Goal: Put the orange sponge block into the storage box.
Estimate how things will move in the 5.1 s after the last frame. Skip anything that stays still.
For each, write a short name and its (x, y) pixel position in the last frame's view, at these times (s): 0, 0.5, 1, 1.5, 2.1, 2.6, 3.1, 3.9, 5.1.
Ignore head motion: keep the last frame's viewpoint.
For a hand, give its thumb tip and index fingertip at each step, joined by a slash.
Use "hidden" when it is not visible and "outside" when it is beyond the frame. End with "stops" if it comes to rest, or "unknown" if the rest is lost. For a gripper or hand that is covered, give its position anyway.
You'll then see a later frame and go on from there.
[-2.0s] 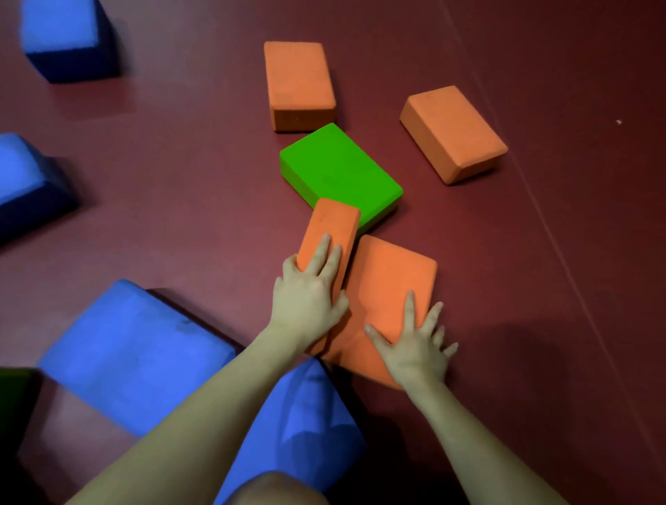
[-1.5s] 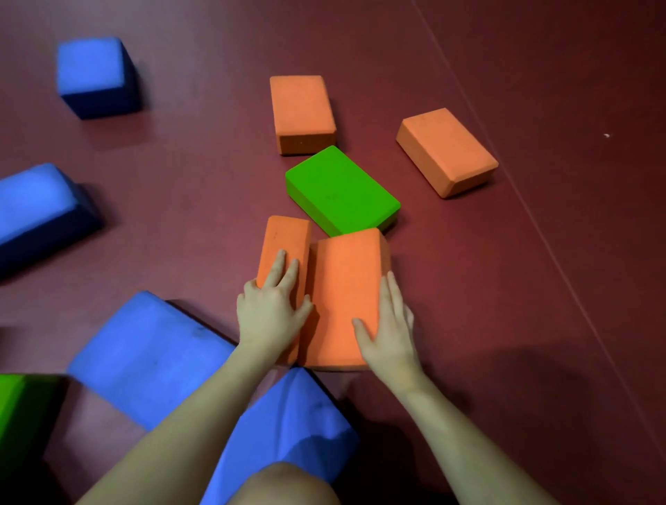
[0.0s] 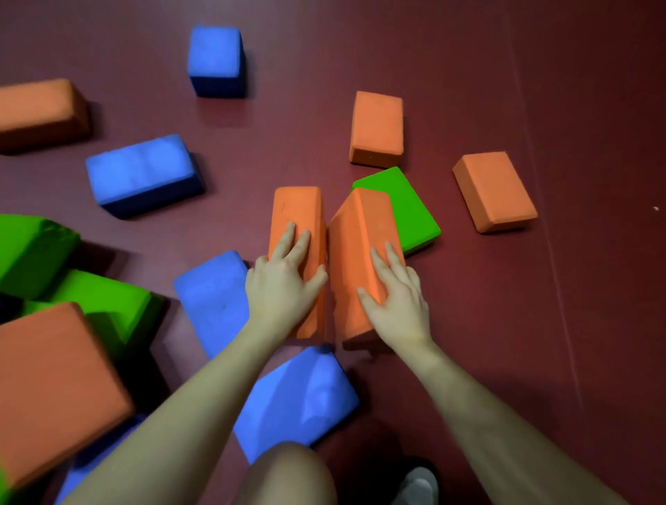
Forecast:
orange sponge block: (297, 260) (153, 215) hidden hidden hidden hidden hidden hidden hidden
orange sponge block: (364, 266) (345, 199) hidden hidden hidden hidden hidden hidden hidden

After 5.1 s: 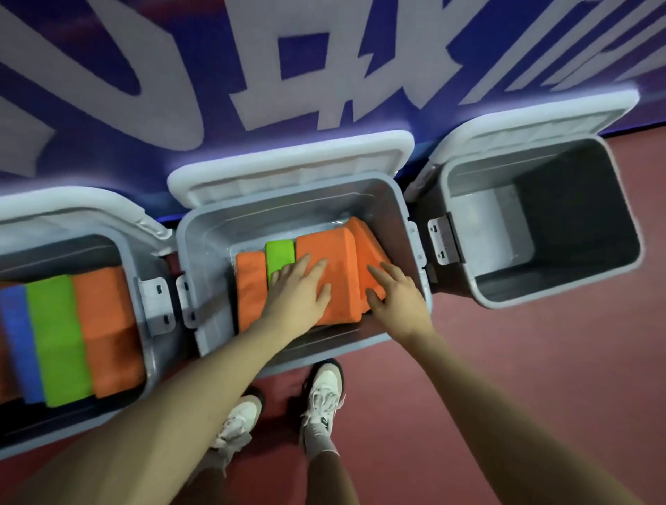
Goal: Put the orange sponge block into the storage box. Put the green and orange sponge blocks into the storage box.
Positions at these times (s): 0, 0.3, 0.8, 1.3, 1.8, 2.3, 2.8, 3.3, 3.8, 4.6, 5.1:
left hand: (327, 280)/(323, 253) (298, 294)/(302, 251) unknown
right hand: (370, 287)/(370, 261) (364, 304)/(369, 263) outside unknown

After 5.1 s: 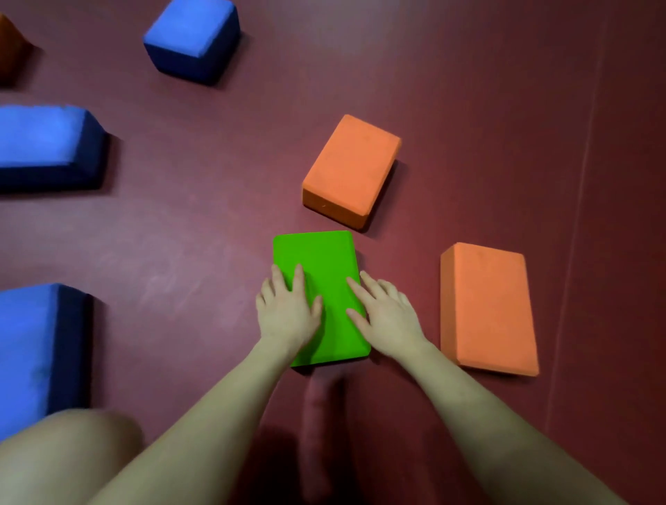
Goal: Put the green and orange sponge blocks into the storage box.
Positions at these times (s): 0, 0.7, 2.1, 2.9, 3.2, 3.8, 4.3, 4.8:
green sponge block: (321, 298) (345, 287) (464, 306) (602, 139) hidden hidden hidden hidden
orange sponge block: (488, 308) (488, 308) (531, 301) outside hidden hidden hidden hidden
left hand: (319, 293)/(294, 261) (353, 299)/(324, 255) (495, 323)/(502, 282) unknown
right hand: (346, 309)/(348, 276) (376, 319)/(380, 288) (504, 347)/(555, 305) unknown

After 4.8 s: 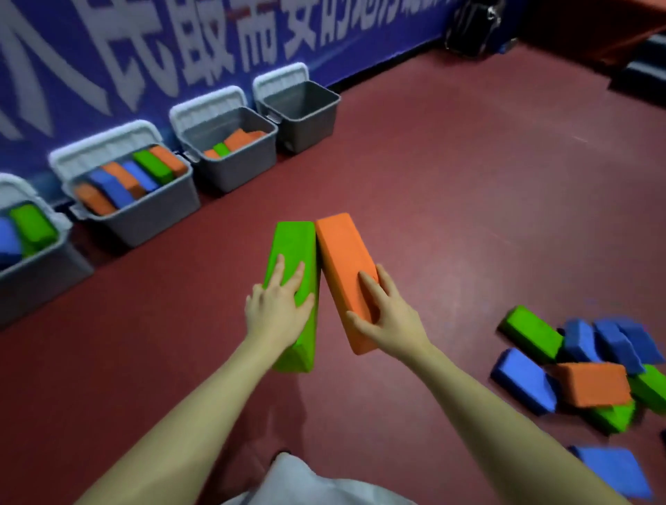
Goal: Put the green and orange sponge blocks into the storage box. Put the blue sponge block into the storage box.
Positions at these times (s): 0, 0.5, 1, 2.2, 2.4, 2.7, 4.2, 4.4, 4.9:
green sponge block: (292, 294) (193, 190) (205, 109) (187, 107) (195, 122) (197, 127) (195, 139) (195, 139) hidden
orange sponge block: (350, 281) (242, 175) (243, 100) (211, 94) (215, 111) (209, 118) (210, 131) (210, 131) hidden
left hand: (312, 290)/(301, 256) (207, 180)/(189, 155) (215, 94)/(198, 77) (189, 93)/(179, 89) (197, 108)/(187, 105) (197, 114)/(189, 113) (240, 68)/(248, 79) (266, 102)/(279, 110) (317, 198)/(345, 202)
right hand: (348, 312)/(362, 268) (243, 189)/(248, 161) (244, 106)/(243, 85) (206, 89)/(208, 82) (212, 105)/(213, 99) (210, 109)/(209, 105) (261, 88)/(274, 88) (279, 126)/(295, 127) (307, 232)/(329, 243)

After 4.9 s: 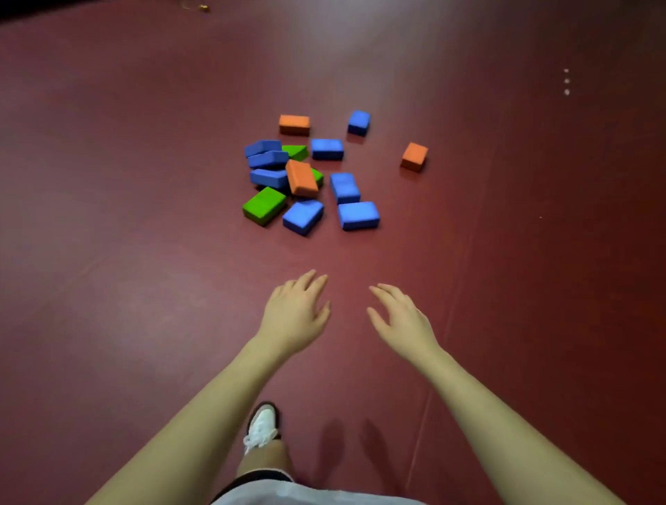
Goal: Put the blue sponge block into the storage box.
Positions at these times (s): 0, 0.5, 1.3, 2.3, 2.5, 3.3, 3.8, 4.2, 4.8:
left hand: (329, 298)/(326, 267) (356, 162)/(353, 153) (385, 96)/(377, 100) (351, 146)/(347, 150) (348, 173)/(345, 170) (355, 186)/(346, 175) (346, 187)/(345, 178) (338, 194)/(336, 185) (339, 201)/(335, 192)
right hand: (369, 307)/(370, 284) (392, 178)/(397, 166) (415, 100)/(415, 93) (366, 152)/(365, 149) (360, 177)/(359, 173) (358, 191)/(361, 187) (354, 203)/(354, 200) (357, 227)/(351, 206) (351, 213)/(355, 200)

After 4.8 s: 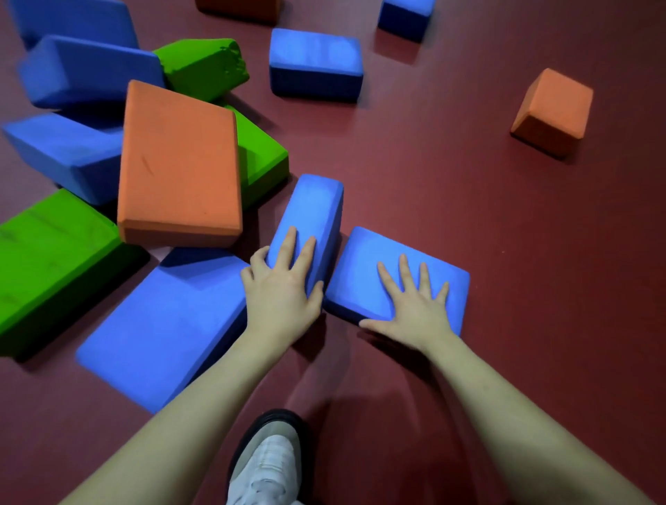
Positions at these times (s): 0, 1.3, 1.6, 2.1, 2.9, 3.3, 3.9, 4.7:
blue sponge block: (308, 239) (381, 111) outside hidden hidden hidden hidden hidden
blue sponge block: (398, 286) (475, 186) outside hidden hidden hidden hidden hidden
left hand: (316, 284)/(306, 242) (420, 115)/(395, 77) unknown
right hand: (360, 320)/(382, 262) (466, 189)/(482, 123) unknown

